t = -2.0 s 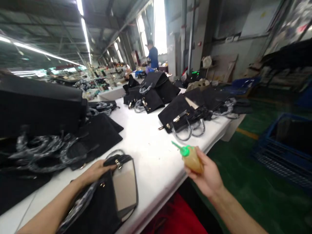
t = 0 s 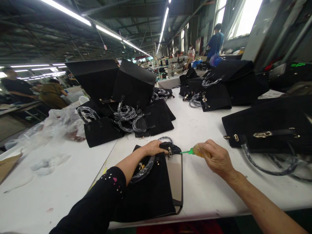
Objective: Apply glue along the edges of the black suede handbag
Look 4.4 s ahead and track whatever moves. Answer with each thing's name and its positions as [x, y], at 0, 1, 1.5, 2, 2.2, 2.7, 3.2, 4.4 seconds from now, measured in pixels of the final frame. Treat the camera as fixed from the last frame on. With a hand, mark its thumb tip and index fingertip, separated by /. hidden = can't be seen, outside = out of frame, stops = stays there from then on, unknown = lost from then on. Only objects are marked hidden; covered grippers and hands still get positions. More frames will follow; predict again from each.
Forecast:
amber glue bottle with green nozzle: [201, 151] [200, 152] [200, 153] [200, 152] [199, 153] [201, 151] [200, 154] [202, 159]
right hand: [201, 148]/[197, 149] [198, 150]/[196, 150] [201, 151]/[198, 150] [200, 150]/[196, 149] [200, 151]/[196, 151] [200, 150]/[197, 149] [200, 152]/[198, 151] [202, 158]/[199, 157]

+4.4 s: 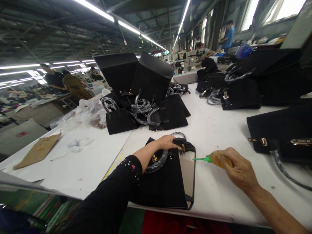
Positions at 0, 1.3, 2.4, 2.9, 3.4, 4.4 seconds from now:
black suede handbag: [164, 175] [164, 175] [167, 176] [175, 169] [167, 176] [165, 175]
amber glue bottle with green nozzle: [219, 159] [219, 169] [220, 175] hidden hidden [222, 176]
right hand: [219, 158]/[216, 157] [219, 166]/[214, 165] [221, 175]/[216, 172] unknown

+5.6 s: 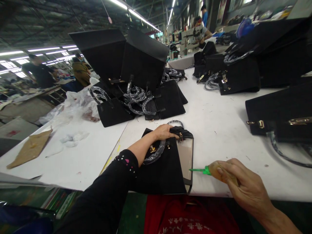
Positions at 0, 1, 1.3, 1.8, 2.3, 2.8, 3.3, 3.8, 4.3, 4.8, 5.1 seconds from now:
black suede handbag: [163, 163] [163, 166] [159, 156] [157, 161] [157, 163] [156, 168] [155, 168] [156, 170] [156, 170] [156, 169] [156, 173]
amber glue bottle with green nozzle: [220, 171] [224, 178] [220, 168] [220, 160] [216, 158] [216, 156] [218, 157] [220, 163] [220, 162] [220, 163] [223, 169]
left hand: [179, 138]/[176, 136] [179, 136]/[173, 134] [175, 126]/[165, 125] [172, 138]/[168, 140] [171, 143]/[167, 149] [167, 152]/[167, 159] [166, 154]/[168, 159] [168, 156]/[172, 160] [167, 156]/[172, 159] [169, 156]/[176, 158] [166, 160]/[172, 162]
right hand: [221, 173]/[214, 169] [223, 176]/[217, 175] [223, 169]/[216, 163] [219, 158]/[215, 155] [219, 155]/[213, 156] [216, 153]/[213, 155] [218, 156]/[214, 157] [218, 159]/[213, 159] [219, 161]/[214, 159] [222, 166]/[215, 161] [225, 170]/[217, 165]

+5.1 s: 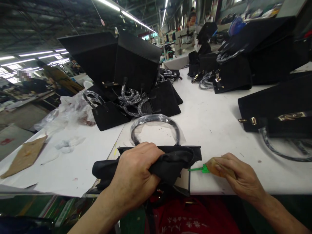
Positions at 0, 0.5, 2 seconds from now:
black suede handbag: [149, 175] [147, 183] [149, 195]
amber glue bottle with green nozzle: [217, 167] [216, 178] [218, 181]
left hand: [159, 162]/[165, 164] [157, 169]/[164, 171] [155, 186]/[166, 185]
right hand: [219, 168]/[211, 164] [218, 175]/[211, 170] [219, 182]/[213, 178]

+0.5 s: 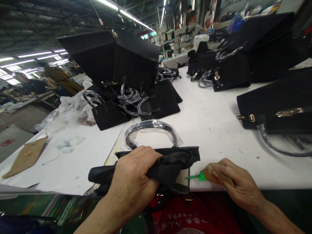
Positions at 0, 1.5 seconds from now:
black suede handbag: [147, 178] [149, 189]
left hand: [156, 165]/[164, 167] [155, 181]/[165, 180]
right hand: [216, 171]/[210, 166] [218, 178]/[212, 174]

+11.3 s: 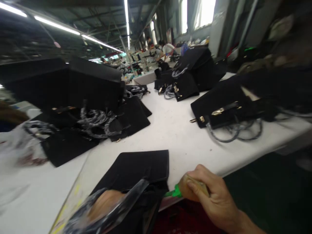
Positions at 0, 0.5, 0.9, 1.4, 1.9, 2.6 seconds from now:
amber glue bottle with green nozzle: [192, 188] [189, 183] [201, 194] [194, 183] [193, 201] [194, 210]
right hand: [189, 182]/[185, 185] [182, 182]/[188, 181] [198, 188]/[193, 191] [194, 181]/[191, 182] [193, 193]/[187, 193] [194, 211]/[185, 206]

